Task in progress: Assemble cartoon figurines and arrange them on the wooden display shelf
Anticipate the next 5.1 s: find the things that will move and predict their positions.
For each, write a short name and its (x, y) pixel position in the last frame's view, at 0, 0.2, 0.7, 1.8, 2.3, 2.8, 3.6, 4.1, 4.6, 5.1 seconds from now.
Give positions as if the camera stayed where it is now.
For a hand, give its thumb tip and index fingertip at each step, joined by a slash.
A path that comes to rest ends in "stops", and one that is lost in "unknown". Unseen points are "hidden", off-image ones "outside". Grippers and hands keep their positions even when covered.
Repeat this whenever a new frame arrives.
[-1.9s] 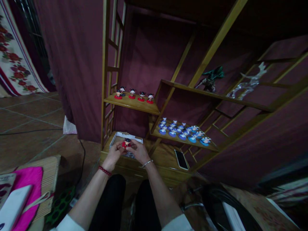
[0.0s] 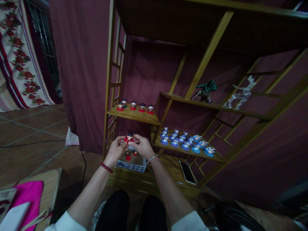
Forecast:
black-haired cartoon figurine on a red base: (129, 138) (129, 136) (131, 132) (134, 119) (135, 114) (134, 111) (133, 109) stops
left hand: (128, 143)/(127, 138) (128, 141)/(128, 136) (129, 136)/(127, 132) (129, 124)/(130, 121) (128, 122)/(131, 116) (127, 119)/(131, 113) (127, 115)/(131, 111) (130, 115)/(132, 112) stops
right hand: (129, 143)/(128, 137) (129, 141)/(129, 135) (131, 137)/(130, 131) (133, 124)/(134, 119) (134, 119)/(134, 115) (133, 115)/(134, 112) (131, 113)/(133, 110) stops

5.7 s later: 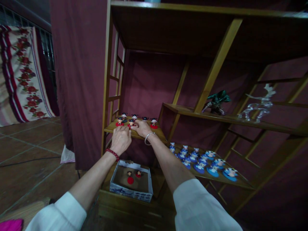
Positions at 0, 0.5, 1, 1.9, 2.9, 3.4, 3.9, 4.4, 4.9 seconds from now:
left hand: (131, 131)/(131, 129) (131, 130)/(131, 129) (130, 132)/(131, 129) (130, 137)/(132, 132) (131, 135)/(132, 132) (130, 138)/(132, 132) (130, 145)/(135, 139) (133, 161)/(136, 157) (133, 178)/(135, 175)
right hand: (131, 128)/(132, 127) (131, 128)/(133, 127) (134, 127)/(134, 124) (140, 131)/(136, 124) (140, 130)/(135, 124) (140, 129)/(137, 125) (138, 132)/(135, 132) (137, 153)/(134, 152) (135, 170)/(132, 169)

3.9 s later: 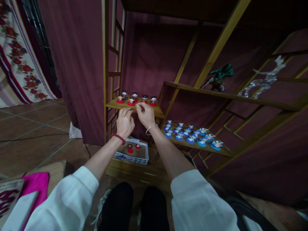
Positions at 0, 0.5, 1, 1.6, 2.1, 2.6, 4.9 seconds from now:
left hand: (131, 117)/(135, 113) (133, 132)/(137, 129) (133, 146)/(136, 145) (133, 152)/(135, 150) unknown
right hand: (139, 106)/(136, 107) (137, 125)/(134, 125) (135, 140)/(133, 140) (135, 148)/(132, 147) (136, 152)/(134, 151) (134, 151)/(132, 149) (130, 147)/(131, 148)

